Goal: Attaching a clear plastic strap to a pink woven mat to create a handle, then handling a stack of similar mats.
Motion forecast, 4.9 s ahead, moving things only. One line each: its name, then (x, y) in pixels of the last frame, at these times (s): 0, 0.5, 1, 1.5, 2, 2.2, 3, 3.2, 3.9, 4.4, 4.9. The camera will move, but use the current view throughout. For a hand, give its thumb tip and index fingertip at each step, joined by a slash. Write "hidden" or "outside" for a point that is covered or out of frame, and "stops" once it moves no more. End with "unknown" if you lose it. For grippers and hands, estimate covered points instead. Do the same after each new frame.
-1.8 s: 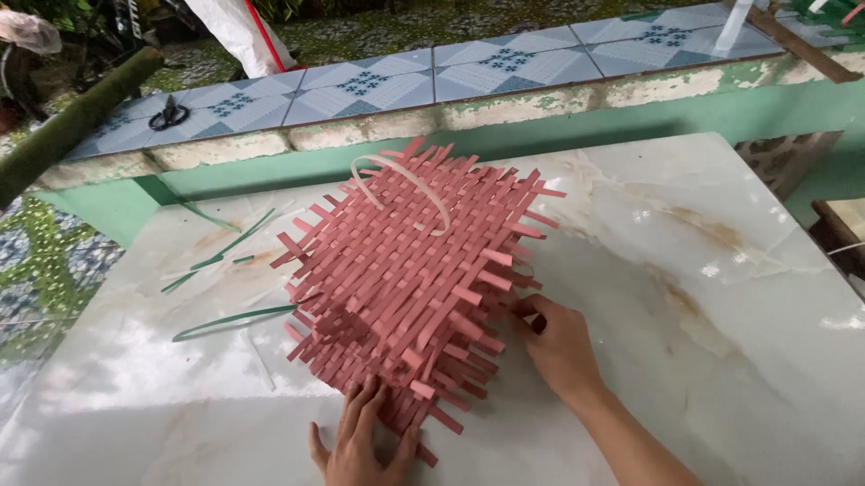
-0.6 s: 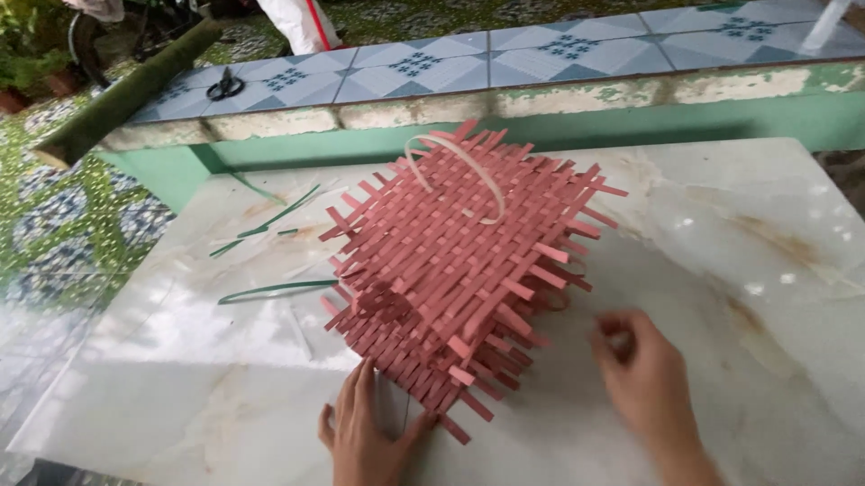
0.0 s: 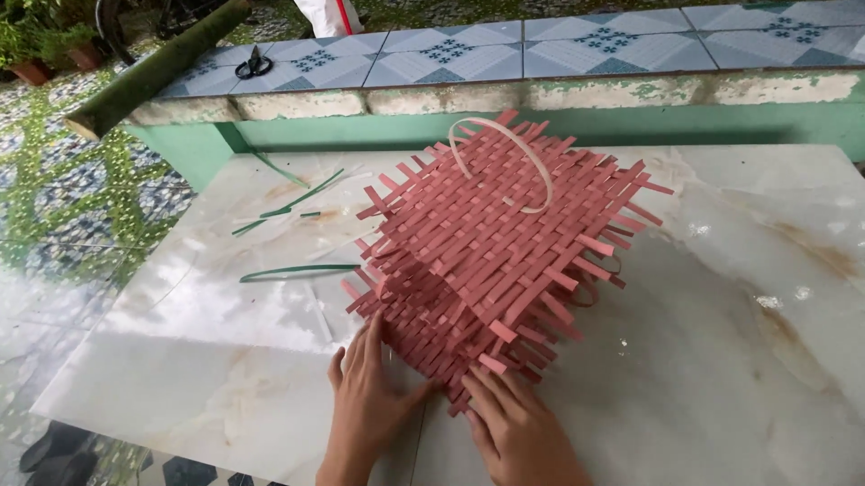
stack of pink woven mats with clear strap handle: (495, 252) (496, 250) (497, 249) (508, 254) (513, 255) (512, 256) (514, 257) (510, 258) (513, 260) (516, 260) (502, 259)
left hand: (439, 381)/(380, 312) (416, 358)/(396, 321) (426, 349)/(395, 312) (411, 369)/(415, 346) (417, 372)/(422, 362) (417, 367)/(419, 369) (417, 362)/(430, 345) (414, 364)/(432, 346) (418, 358)/(431, 346) (429, 367)/(431, 352) (528, 406)/(484, 346)
right hand: (469, 417)/(464, 377) (477, 409)/(471, 372) (485, 397)/(472, 365) (538, 401)/(517, 366) (552, 404)/(531, 369) (552, 404)/(529, 369) (554, 403)/(530, 375) (551, 403)/(530, 375) (552, 404)/(529, 382) (603, 433)/(579, 416) (690, 343)/(654, 331)

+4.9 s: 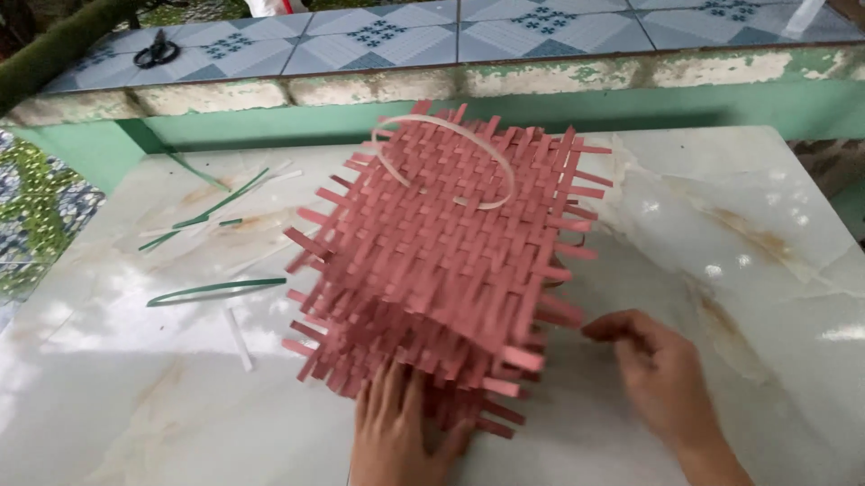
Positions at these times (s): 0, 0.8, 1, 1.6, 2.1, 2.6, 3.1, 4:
stack of pink woven mats with clear strap handle: (435, 263) (427, 267) (418, 269) (423, 269) (403, 273) (363, 291) (337, 300) (327, 295)
left hand: (468, 423)/(418, 362) (393, 422)/(360, 361) (393, 421)/(374, 357) (369, 418)/(356, 352) (294, 420)/(283, 408) (403, 451)/(349, 407) (334, 432)/(345, 407) (367, 427)/(343, 392)
right hand: (628, 345)/(593, 334) (532, 350)/(529, 336) (525, 350)/(525, 334) (542, 375)/(545, 338) (532, 359)/(512, 322) (482, 433)/(469, 383) outside/(440, 462) (446, 394)/(427, 392)

